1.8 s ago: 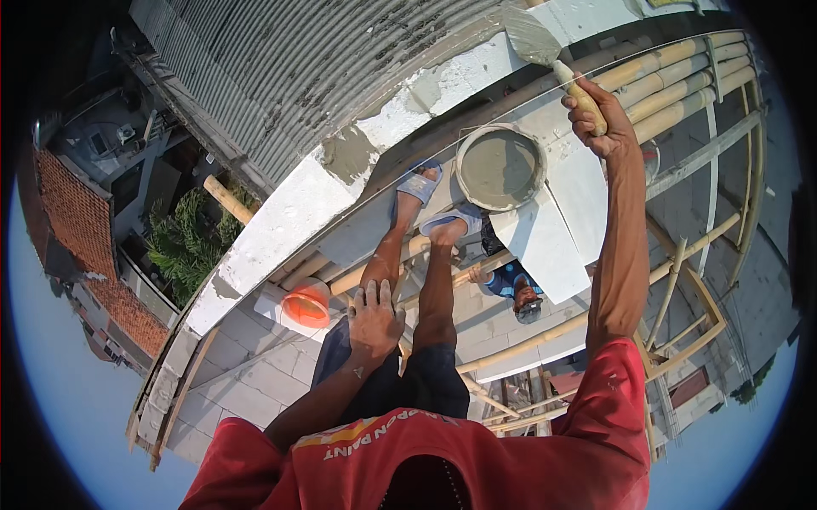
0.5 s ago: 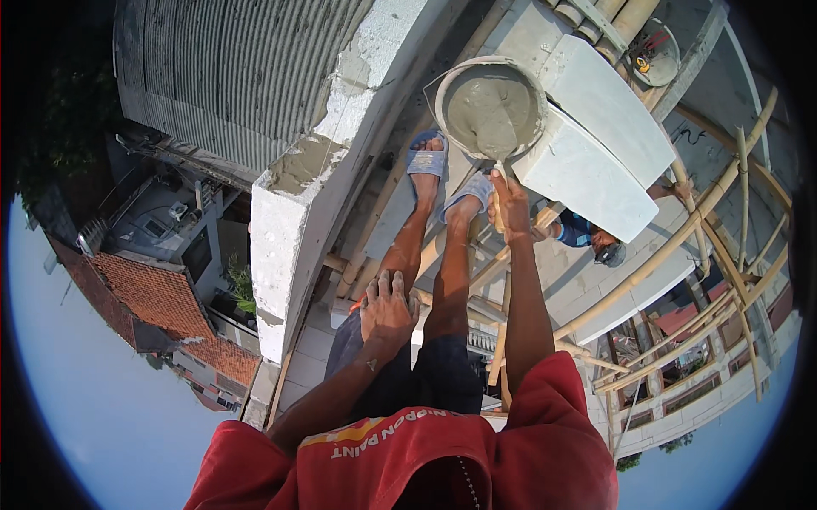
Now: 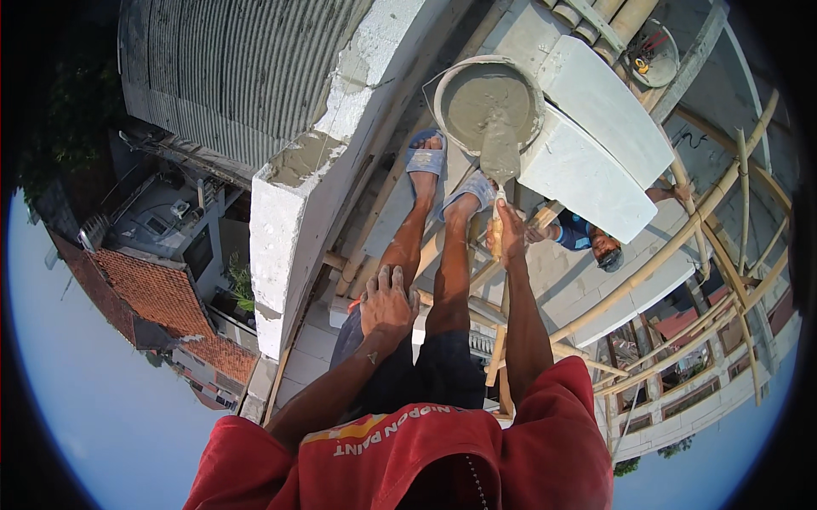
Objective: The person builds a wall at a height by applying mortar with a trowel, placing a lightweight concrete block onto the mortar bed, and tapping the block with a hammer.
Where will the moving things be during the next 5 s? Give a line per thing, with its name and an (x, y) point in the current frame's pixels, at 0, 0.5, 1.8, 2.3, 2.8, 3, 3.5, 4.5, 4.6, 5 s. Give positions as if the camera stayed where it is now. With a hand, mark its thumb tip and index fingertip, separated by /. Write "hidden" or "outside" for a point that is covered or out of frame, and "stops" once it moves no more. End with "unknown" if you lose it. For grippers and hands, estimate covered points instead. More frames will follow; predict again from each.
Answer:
trowel with wooden handle: (499, 181) (403, 99) (395, 83) (466, 175) (501, 161) (495, 152) (453, 23) (509, 0) (510, 4) (549, 139)
right hand: (501, 202)/(491, 205) (396, 147)/(406, 127) (393, 115)/(406, 91) (444, 205)/(466, 185) (493, 179)/(487, 183) (491, 176)/(481, 168) (445, 61)/(462, 44) (515, 26)/(518, 5) (522, 33)/(524, 11) (549, 165)/(556, 148)

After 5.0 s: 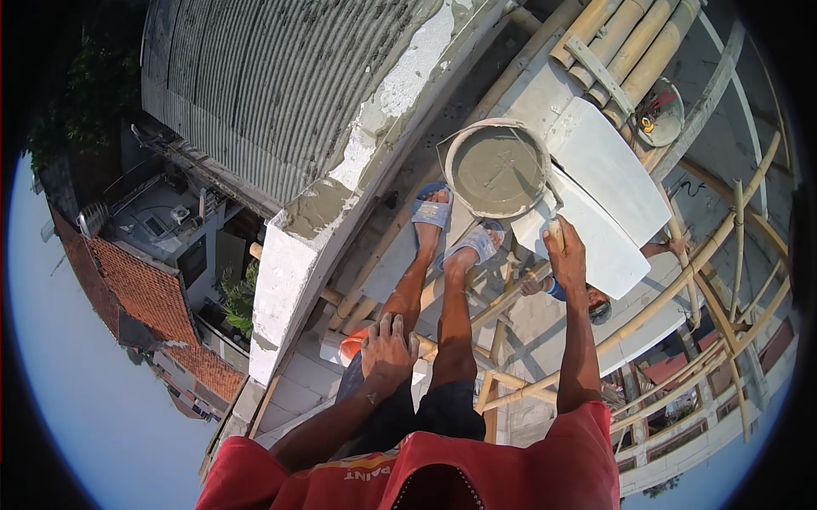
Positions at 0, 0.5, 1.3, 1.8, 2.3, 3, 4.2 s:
trowel with wooden handle: (553, 204) (510, 225) (521, 28) (534, 11) outside outside (509, 214)
right hand: (550, 230)/(558, 213) (506, 243)/(500, 245) (518, 59)/(534, 45) (550, 56)/(548, 26) outside outside (507, 253)/(510, 242)

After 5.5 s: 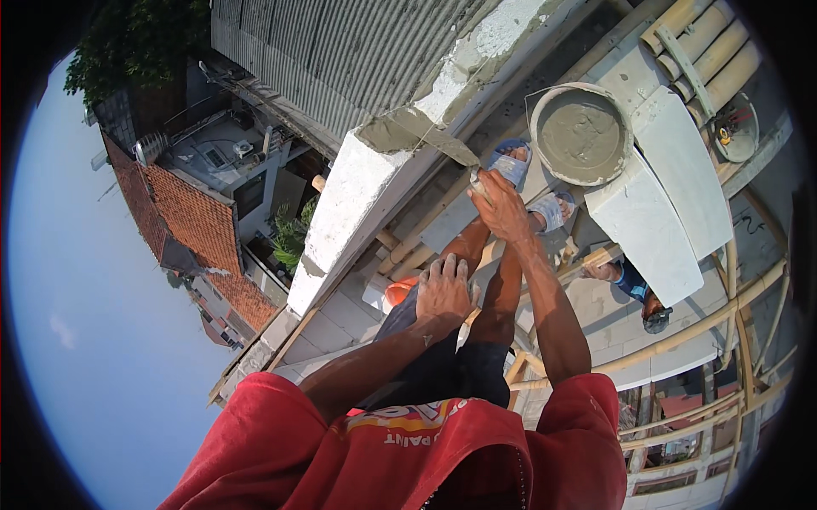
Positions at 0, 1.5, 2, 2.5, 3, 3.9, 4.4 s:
trowel with wooden handle: (460, 156) (436, 183) (565, 199) hidden hidden hidden hidden
grey mortar bucket: (581, 135) (581, 135) (581, 135) (581, 135) (588, 143) (752, 79) (715, 33)
left hand: (475, 286)/(459, 261) (476, 292)/(464, 265) (463, 283)/(454, 257) (521, 133)/(494, 124) (577, 112)/(563, 135) unknown
right hand: (474, 192)/(477, 173) (463, 183)/(426, 197) (557, 202)/(541, 212) (552, 274)/(560, 269) (500, 327)/(494, 320) (473, 341)/(456, 334) (521, 307)/(508, 296)

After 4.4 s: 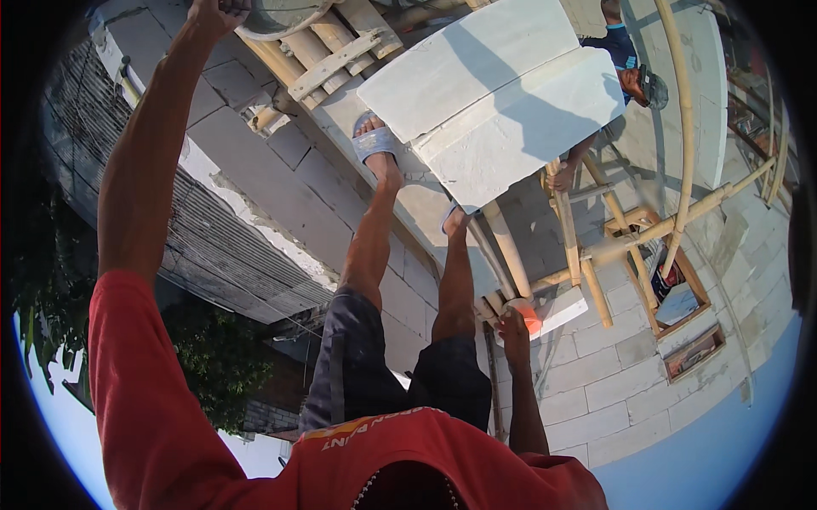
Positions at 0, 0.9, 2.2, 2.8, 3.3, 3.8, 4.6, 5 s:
grey mortar bucket: (281, 10) hidden hidden outside stops
white lightweight concrete block: (521, 127) (515, 133) (435, 141) (439, 141) (422, 340) (234, 378) (275, 304) (286, 284)
left hand: (209, 4)/(218, 0) (426, 174)/(446, 163) (334, 169)/(356, 180) (405, 177)/(398, 130) (408, 391)/(347, 368) (297, 394)/(243, 412) (319, 338)/(272, 351) (334, 328)/(289, 338)
right hand: (508, 311)/(505, 306) (623, 76)/(627, 79) (568, 113)/(547, 61) (556, 110)/(516, 67) (624, 257)/(504, 213) (108, 294)/(126, 351) (171, 214)/(184, 265) (205, 182)/(204, 228)

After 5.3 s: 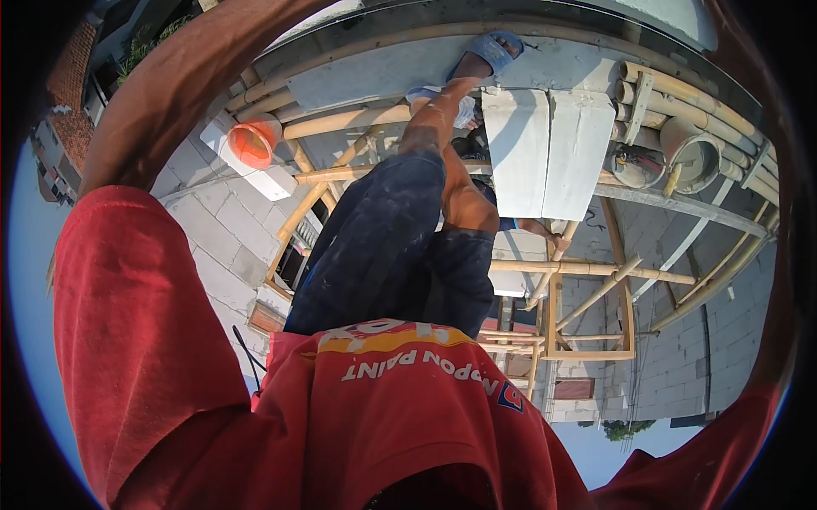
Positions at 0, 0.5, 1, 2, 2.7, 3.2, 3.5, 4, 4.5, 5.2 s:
white lightweight concrete block: (638, 10) outside outside outside outside outside outside outside outside outside
claw hammer with yellow handle: hidden hidden hidden hidden hidden hidden hidden hidden (782, 153) (732, 187)
right hand: (708, 118)/(715, 62) (717, 164)/(746, 133) (729, 137)/(728, 127) (660, 92)/(642, 81) (665, 30)/(628, 6) (668, 30)/(625, 2) (670, 34)/(635, 12) (743, 65)/(742, 78) (763, 141)/(751, 131) (713, 176)/(696, 183)

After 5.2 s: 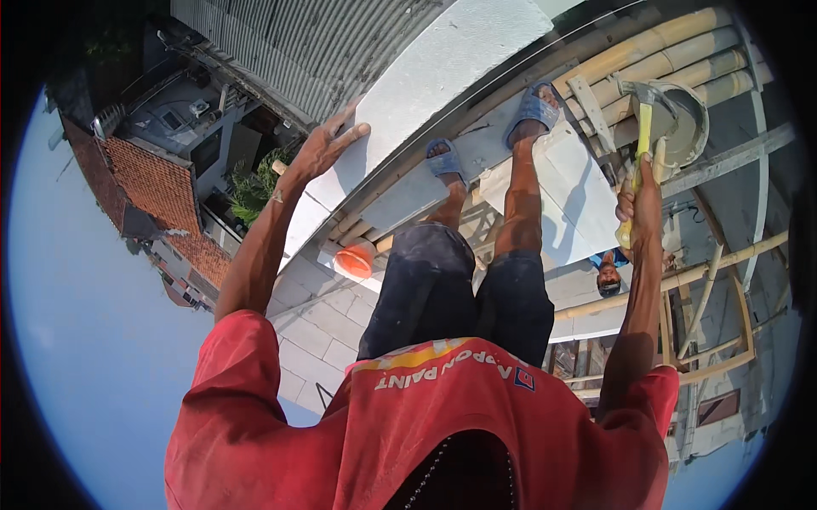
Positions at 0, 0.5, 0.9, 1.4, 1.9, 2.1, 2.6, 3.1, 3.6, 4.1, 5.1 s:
white lightweight concrete block: (440, 70) (384, 119) (357, 143) (361, 119) (365, 123) (371, 120) (402, 90) (426, 80) (422, 77) (423, 74) (425, 62)
claw hammer with yellow handle: (641, 150) (421, 249) (319, 236) (336, 230) (431, 239) (384, 204) (504, 189) (502, 182) (628, 148) (604, 34) (500, 127)
left hand: (370, 129)/(359, 102) (328, 174)/(324, 150) (303, 159)/(320, 158) (294, 158)/(310, 155) (370, 152)/(342, 100) (376, 156)/(348, 107) (368, 152)/(343, 100) (376, 158)/(356, 103) (372, 162)/(351, 108) (371, 159)/(348, 112) (418, 104)/(383, 57)
right hand: (648, 142)/(632, 166) (457, 269)/(467, 276) (369, 235)/(388, 229) (353, 236)/(370, 238) (425, 218)/(411, 221) (384, 186)/(369, 194) (494, 165)/(472, 170) (519, 155)/(552, 145) (624, 148)/(605, 164) (593, 34)/(597, 61) (487, 115)/(459, 123)

